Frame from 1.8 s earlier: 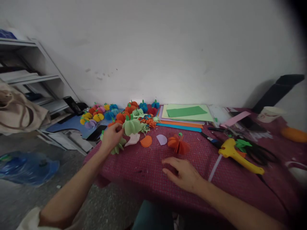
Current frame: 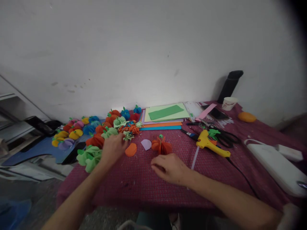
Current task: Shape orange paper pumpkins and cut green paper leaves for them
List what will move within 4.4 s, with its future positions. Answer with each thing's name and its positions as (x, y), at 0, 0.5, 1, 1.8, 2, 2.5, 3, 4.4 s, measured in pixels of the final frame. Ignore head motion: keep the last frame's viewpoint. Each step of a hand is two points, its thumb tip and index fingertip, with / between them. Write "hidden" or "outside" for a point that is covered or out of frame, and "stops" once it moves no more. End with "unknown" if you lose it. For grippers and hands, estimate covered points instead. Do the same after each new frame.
left hand: (126, 140)/(125, 139) (152, 144)/(152, 144) (158, 151)/(157, 150) (158, 150)/(157, 155) (159, 150)/(158, 155) (160, 150)/(159, 155) (159, 149)/(158, 153) (159, 148)/(161, 149)
right hand: (155, 167)/(153, 167) (167, 150)/(169, 150) (165, 151)/(168, 151) (167, 150)/(167, 147) (169, 148)/(166, 148) (166, 149)/(165, 149) stops

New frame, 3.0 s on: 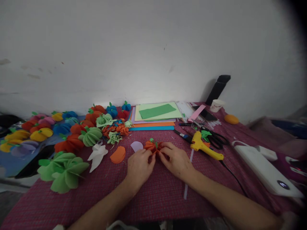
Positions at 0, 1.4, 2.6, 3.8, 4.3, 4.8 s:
left hand: (154, 154)/(151, 159) (153, 153)/(155, 153) (153, 153)/(154, 153) (155, 152)/(154, 152) (154, 151)/(152, 156) (153, 153)/(153, 153)

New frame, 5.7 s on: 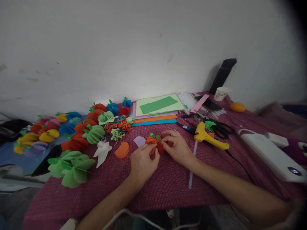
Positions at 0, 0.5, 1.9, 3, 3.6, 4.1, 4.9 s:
left hand: (156, 150)/(157, 145) (157, 150)/(158, 144) (155, 147)/(156, 148) (155, 144)/(153, 153) (155, 144)/(154, 152) (155, 144)/(154, 152) (153, 145)/(153, 144)

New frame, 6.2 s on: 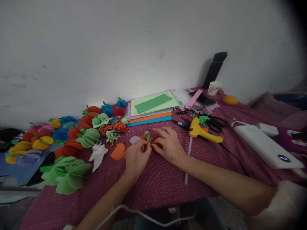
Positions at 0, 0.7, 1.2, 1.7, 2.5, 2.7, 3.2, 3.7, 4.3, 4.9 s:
orange paper pumpkin: (149, 138) (151, 144) (149, 149) (148, 148) (148, 147) (149, 147) (148, 146) (147, 146) (150, 145) (150, 145)
left hand: (148, 144)/(148, 147) (141, 146)/(141, 142) (141, 146)/(144, 145) (139, 145)/(143, 142) (139, 149)/(137, 149) (141, 153)/(138, 151) (138, 149)/(139, 143) (139, 151)/(137, 148) (140, 147)/(141, 147) (134, 149)/(143, 152)
right hand: (154, 145)/(155, 146) (163, 139)/(159, 136) (159, 150)/(158, 150) (159, 151)/(158, 148) (158, 152)/(158, 145) (153, 158)/(157, 148) (158, 143)/(157, 141) (157, 149)/(158, 144) (161, 145)/(160, 142) (163, 145)/(158, 147)

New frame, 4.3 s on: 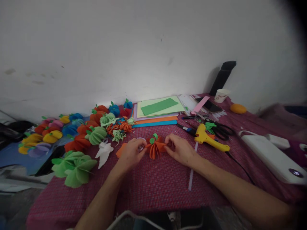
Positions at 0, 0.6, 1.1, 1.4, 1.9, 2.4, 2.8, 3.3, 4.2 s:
left hand: (146, 148)/(146, 148) (141, 149)/(149, 152) (158, 156)/(154, 155) (153, 152)/(151, 155) (149, 151)/(149, 154) (149, 151)/(148, 155) (150, 152)/(149, 154) (148, 149)/(149, 151) (150, 152)/(149, 155)
right hand: (167, 147)/(166, 145) (169, 147)/(163, 149) (167, 151)/(164, 152) (166, 150)/(164, 152) (166, 150)/(167, 152) (169, 147)/(164, 148) (162, 156)/(162, 151) (166, 150)/(167, 152) (168, 150)/(166, 150)

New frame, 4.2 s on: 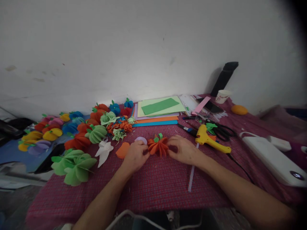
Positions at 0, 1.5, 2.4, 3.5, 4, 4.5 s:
orange paper pumpkin: (158, 146) (157, 147) (158, 148) (157, 148) (154, 152) (154, 152)
left hand: (150, 152)/(149, 155) (145, 147)/(149, 147) (150, 153)/(152, 150) (152, 153)/(152, 151) (147, 153)/(149, 151) (146, 154)/(149, 153)
right hand: (169, 150)/(166, 150) (169, 147)/(169, 149) (164, 162)/(166, 163) (164, 154)/(167, 156) (163, 178)/(169, 176) (166, 150)/(163, 147)

